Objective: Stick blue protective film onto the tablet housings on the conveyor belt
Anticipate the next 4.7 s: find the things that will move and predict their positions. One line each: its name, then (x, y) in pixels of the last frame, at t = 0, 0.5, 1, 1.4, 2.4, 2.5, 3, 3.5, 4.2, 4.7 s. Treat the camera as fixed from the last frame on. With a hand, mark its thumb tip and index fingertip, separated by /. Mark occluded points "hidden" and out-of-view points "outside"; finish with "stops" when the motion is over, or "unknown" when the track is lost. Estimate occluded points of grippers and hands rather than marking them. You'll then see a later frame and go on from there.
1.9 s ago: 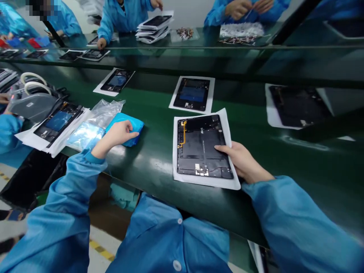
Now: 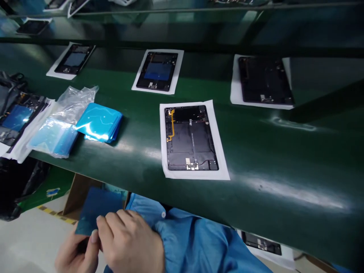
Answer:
blue protective film sheet: (100, 211) (194, 142) (191, 140) (190, 148) (191, 149) (191, 148) (190, 151) (189, 150) (187, 147) (184, 147)
right hand: (94, 238)/(96, 229) (213, 150)/(207, 146) (196, 140)/(206, 143) (195, 147)/(206, 152) (195, 146)/(207, 155) (195, 146)/(207, 155) (197, 150)/(206, 155) (197, 150)/(205, 154) (199, 143)/(203, 143) (179, 163)/(176, 151)

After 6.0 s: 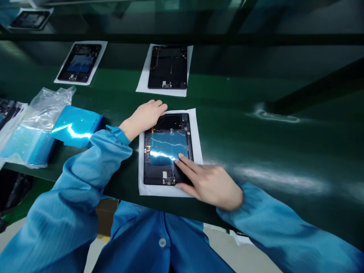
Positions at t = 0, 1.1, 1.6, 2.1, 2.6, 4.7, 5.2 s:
black tablet housing on white sheet: (168, 148) (206, 66) (200, 66) (129, 82) stops
black tablet housing on white sheet: (168, 67) (150, 70) (143, 71) (133, 91) (174, 147) stops
blue protective film sheet: (168, 149) (207, 65) (198, 65) (129, 82) stops
blue protective film sheet: hidden hidden hidden hidden (78, 126) (65, 222) (92, 202)
left hand: (162, 111)/(162, 113) (132, 78)/(121, 79) (122, 77)/(122, 77) (104, 104)/(107, 104) (97, 134)/(86, 130) unknown
right hand: (176, 179)/(174, 161) (216, 74)/(219, 66) (200, 71)/(204, 65) (169, 103)/(152, 114) (186, 158)/(185, 151) (64, 240)/(67, 231) (89, 208)/(95, 207)

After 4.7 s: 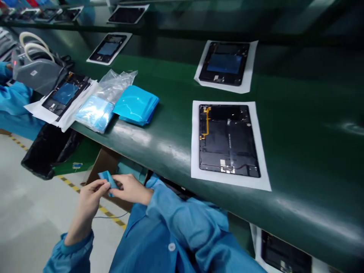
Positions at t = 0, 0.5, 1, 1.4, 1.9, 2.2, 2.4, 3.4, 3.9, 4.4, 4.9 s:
blue protective film sheet: (108, 180) (124, 174) (102, 175) (131, 184) (183, 175) (231, 139) (227, 136) (230, 140) (229, 139) (226, 142) (225, 141)
right hand: (106, 194)/(109, 188) (122, 178)/(125, 180) unknown

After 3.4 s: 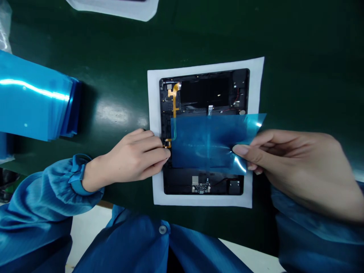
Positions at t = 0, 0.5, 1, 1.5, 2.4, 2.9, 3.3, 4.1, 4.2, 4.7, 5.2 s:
black tablet housing on white sheet: (204, 132) (204, 132) (204, 132) (204, 132) (204, 132) (204, 132) (204, 132) (204, 132) (204, 132) (204, 137) (231, 59)
blue protective film sheet: hidden hidden (200, 140) (206, 137) (235, 158) (200, 148) (199, 156) (207, 145) (211, 146) (223, 146) hidden
left hand: (167, 157)/(166, 158) (167, 156)/(165, 158) (165, 157)/(164, 158) (164, 156)/(164, 158) (203, 139)/(224, 139) (165, 137)/(168, 107) (169, 140)/(171, 107) (166, 140)/(172, 108) (166, 140)/(170, 108) (192, 68)/(186, 66) unknown
right hand: (225, 146)/(241, 154) (223, 147)/(240, 153) (222, 150)/(238, 155) (222, 149)/(235, 154) (260, 133)/(257, 129) (176, 155)/(170, 127) (186, 160)/(181, 131) (222, 162)/(223, 127) (223, 173)/(217, 144) (249, 147)/(248, 133) (270, 46)/(248, 86)

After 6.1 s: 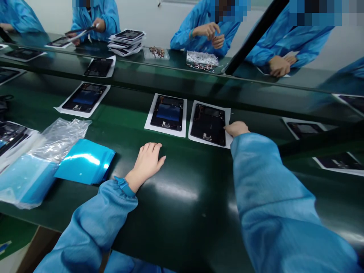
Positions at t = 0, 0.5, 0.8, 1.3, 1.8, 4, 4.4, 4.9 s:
black tablet housing on white sheet: (209, 124) (199, 145) (191, 160) (174, 195) (182, 188) stops
blue protective film sheet: hidden hidden (94, 158) (93, 157) (90, 163) outside outside (186, 186)
left hand: (164, 154)/(163, 146) (116, 159)/(107, 152) (105, 163)/(96, 159) (104, 174)/(96, 164) (89, 166)/(86, 170) outside (121, 272)/outside (159, 201)/(159, 199)

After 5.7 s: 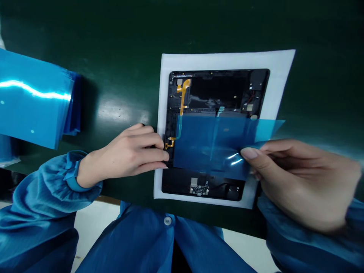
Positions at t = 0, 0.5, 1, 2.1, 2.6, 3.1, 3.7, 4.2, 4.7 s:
black tablet housing on white sheet: (213, 134) (213, 134) (213, 134) (213, 134) (213, 134) (213, 134) (213, 134) (197, 135) (193, 94)
blue protective film sheet: (221, 146) (220, 146) (217, 145) (211, 143) (219, 145) (198, 144) (205, 144) (204, 145) (193, 104)
left hand: (168, 166)/(166, 159) (167, 165)/(166, 160) (166, 165)/(166, 160) (169, 163)/(171, 156) (214, 148)/(231, 146) (170, 134)/(180, 109) (175, 128)/(181, 108) (199, 66)/(196, 61) unknown
right hand: (237, 149)/(246, 148) (237, 149)/(245, 149) (236, 149)/(243, 151) (236, 149)/(243, 144) (280, 142)/(276, 141) (185, 159)/(181, 128) (208, 171)/(205, 141) (222, 188)/(214, 165) (264, 121)/(234, 125)

